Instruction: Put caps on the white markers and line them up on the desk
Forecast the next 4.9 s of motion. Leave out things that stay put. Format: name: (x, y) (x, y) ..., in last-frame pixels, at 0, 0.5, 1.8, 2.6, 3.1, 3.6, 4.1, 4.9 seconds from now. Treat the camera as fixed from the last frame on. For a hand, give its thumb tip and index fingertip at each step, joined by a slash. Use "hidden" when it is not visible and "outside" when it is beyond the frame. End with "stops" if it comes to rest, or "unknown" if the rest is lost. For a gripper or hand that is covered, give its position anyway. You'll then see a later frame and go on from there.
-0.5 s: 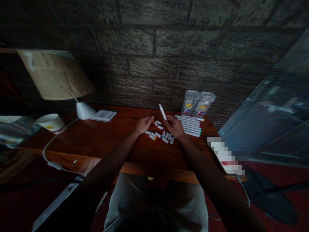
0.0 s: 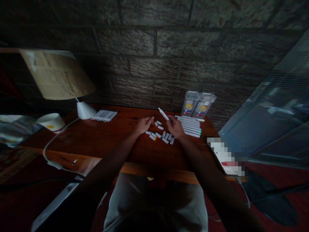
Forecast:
white marker: (165, 115) (166, 117) (166, 120) (166, 120) (169, 117) (173, 115) (175, 117) (179, 127)
left hand: (154, 118)/(153, 124) (155, 118)/(154, 125) (155, 118)/(154, 125) (154, 118)/(154, 125) (155, 119)/(154, 125) (165, 140)/(164, 133) (164, 133)/(163, 130) (155, 120)/(154, 123)
right hand: (167, 121)/(165, 117) (166, 118)/(165, 121) (163, 119)/(164, 125) (163, 119)/(166, 127) (167, 116)/(169, 124) (172, 116)/(172, 116) (175, 113)/(174, 116) (177, 138)/(176, 135)

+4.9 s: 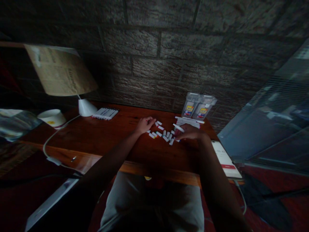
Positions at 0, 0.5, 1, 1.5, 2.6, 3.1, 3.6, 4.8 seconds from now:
white marker: (180, 128) (175, 120) (172, 121) (166, 123) (164, 125) (164, 125) (175, 121) (183, 125)
white marker cap: (176, 139) (166, 124) (161, 122) (155, 117) (158, 123) (159, 123) (174, 115) (186, 118)
left hand: (156, 120)/(154, 124) (155, 117)/(156, 118) (160, 122)/(161, 120) (157, 120)/(156, 116) (159, 125)/(161, 123) (160, 126)/(162, 117) (151, 119)/(149, 119) (152, 118)/(149, 120)
right hand: (177, 139)/(176, 136) (167, 123)/(166, 121) (163, 124)/(163, 121) (165, 126)/(162, 124) (164, 127)/(161, 122) (162, 127)/(159, 123) (175, 115)/(172, 121) (193, 109)/(185, 122)

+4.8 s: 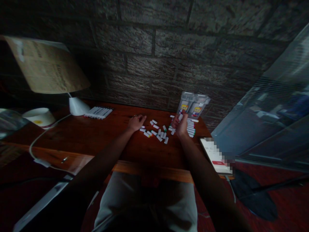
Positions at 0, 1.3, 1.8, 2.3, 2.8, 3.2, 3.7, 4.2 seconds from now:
white marker cap: (181, 117) (179, 115) (173, 113) (177, 113) (177, 116) stops
right hand: (187, 108)/(179, 120) (185, 107)/(177, 119) (174, 111)/(169, 113) (174, 111)/(173, 118) (183, 107)/(176, 121) (179, 109)/(172, 122) (180, 108)/(175, 122) (179, 108)/(173, 121)

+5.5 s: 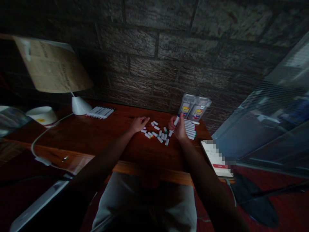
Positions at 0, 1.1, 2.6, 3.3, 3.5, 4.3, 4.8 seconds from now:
right hand: (182, 110)/(174, 123) (179, 110)/(175, 124) (181, 112)/(179, 125) (182, 111)/(174, 122) (174, 113)/(168, 116) (182, 112)/(175, 122) (184, 110)/(179, 122)

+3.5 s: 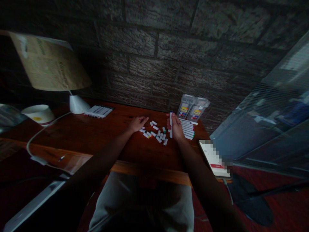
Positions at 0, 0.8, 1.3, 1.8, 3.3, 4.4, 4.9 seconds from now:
white marker cap: (171, 116) (176, 118) (179, 120) (178, 120) (179, 119) (175, 115) (177, 118)
right hand: (173, 113)/(167, 116) (181, 112)/(174, 122) (183, 110)/(177, 122) (182, 110)/(175, 121) (183, 110)/(178, 122) (172, 113)/(172, 118) (181, 111)/(175, 122)

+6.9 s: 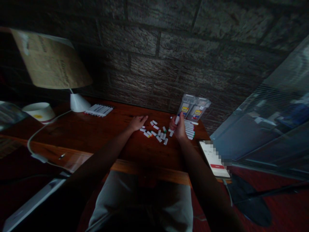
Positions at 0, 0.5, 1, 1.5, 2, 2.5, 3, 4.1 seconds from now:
white marker cap: (177, 119) (178, 120) (177, 120) (175, 119) (172, 116) (174, 115) (177, 120) (178, 120)
right hand: (182, 110)/(176, 123) (180, 111)/(176, 123) (178, 111)/(175, 122) (180, 110)/(174, 121) (173, 114)/(168, 117) (174, 113)/(172, 120) (180, 110)/(176, 123) (181, 109)/(178, 123)

